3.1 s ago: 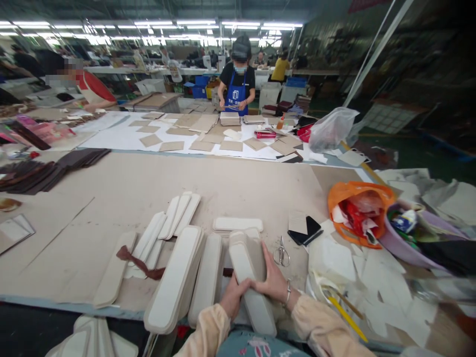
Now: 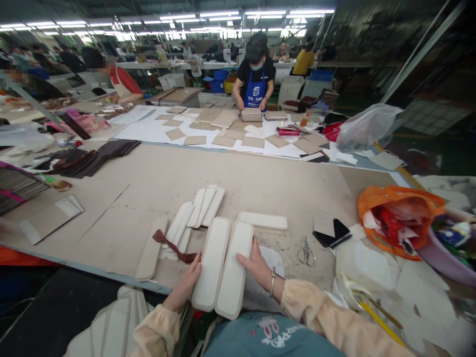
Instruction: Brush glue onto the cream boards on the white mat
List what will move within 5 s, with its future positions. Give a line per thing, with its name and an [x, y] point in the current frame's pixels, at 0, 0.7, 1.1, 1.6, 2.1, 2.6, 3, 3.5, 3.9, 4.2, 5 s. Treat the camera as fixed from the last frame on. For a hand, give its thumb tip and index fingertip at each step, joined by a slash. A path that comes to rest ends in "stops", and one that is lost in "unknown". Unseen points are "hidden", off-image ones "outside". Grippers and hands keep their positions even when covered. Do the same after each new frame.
brown fabric strip: [184, 257] [197, 260] [199, 258] [212, 250] [213, 250] [216, 250] [218, 251] [212, 262] [214, 254] stops
left hand: [200, 262]/[201, 253] [185, 246]/[181, 258] [180, 239]/[184, 246] [214, 252]/[219, 241] [212, 246]/[217, 251] [224, 258]/[235, 239] [227, 259]/[229, 228] [206, 250]/[214, 248] [211, 253]/[221, 245] [209, 245]/[217, 241] [200, 241]/[204, 242]
right hand: [238, 256]/[246, 234] [280, 282]/[281, 274] [286, 276]/[284, 272] [230, 259]/[227, 260] [221, 262]/[216, 244] [218, 265]/[211, 264] [217, 252]/[212, 251] [212, 255]/[216, 265] [218, 257]/[215, 255] [216, 257]/[209, 254] [229, 259]/[223, 268]

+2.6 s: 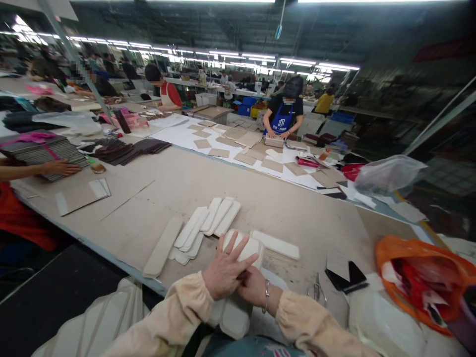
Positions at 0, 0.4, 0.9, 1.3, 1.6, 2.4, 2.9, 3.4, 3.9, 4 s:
brown fabric strip: [237, 262] [240, 263] [231, 273] [232, 265] [229, 265] [229, 263] [228, 264] [233, 269] stops
left hand: [242, 272]/[257, 256] [247, 274]/[251, 243] [226, 260]/[233, 260] [228, 264]/[238, 258] [228, 256]/[234, 253] [217, 249]/[221, 251] [227, 245]/[229, 248] [222, 258]/[229, 258] [219, 264]/[230, 261] [218, 264]/[230, 262]
right hand: [234, 279]/[226, 276] [238, 264]/[230, 262] [232, 266]/[232, 278] [234, 270]/[231, 267] [233, 270]/[226, 264] [245, 275]/[237, 282] [240, 265]/[237, 276] [242, 273]/[242, 284] [246, 270]/[248, 284] [247, 272]/[248, 284]

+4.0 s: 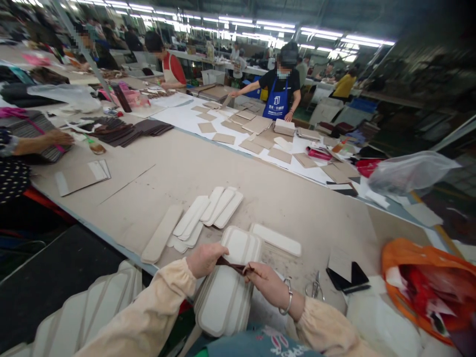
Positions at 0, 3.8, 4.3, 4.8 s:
stack of cream boards: [237, 286] [242, 248] [236, 277] [232, 279]
stack of cream boards: [219, 279] [226, 247] [218, 273] [214, 275]
brown fabric strip: [234, 266] [223, 267] [219, 271] [224, 270]
left hand: [216, 258]/[228, 257] [219, 264]/[224, 263] [220, 260]/[221, 266] [225, 258]/[229, 259]
right hand: [245, 271]/[246, 283] [227, 265]/[222, 266] [220, 262]/[221, 264] [228, 262]/[227, 267]

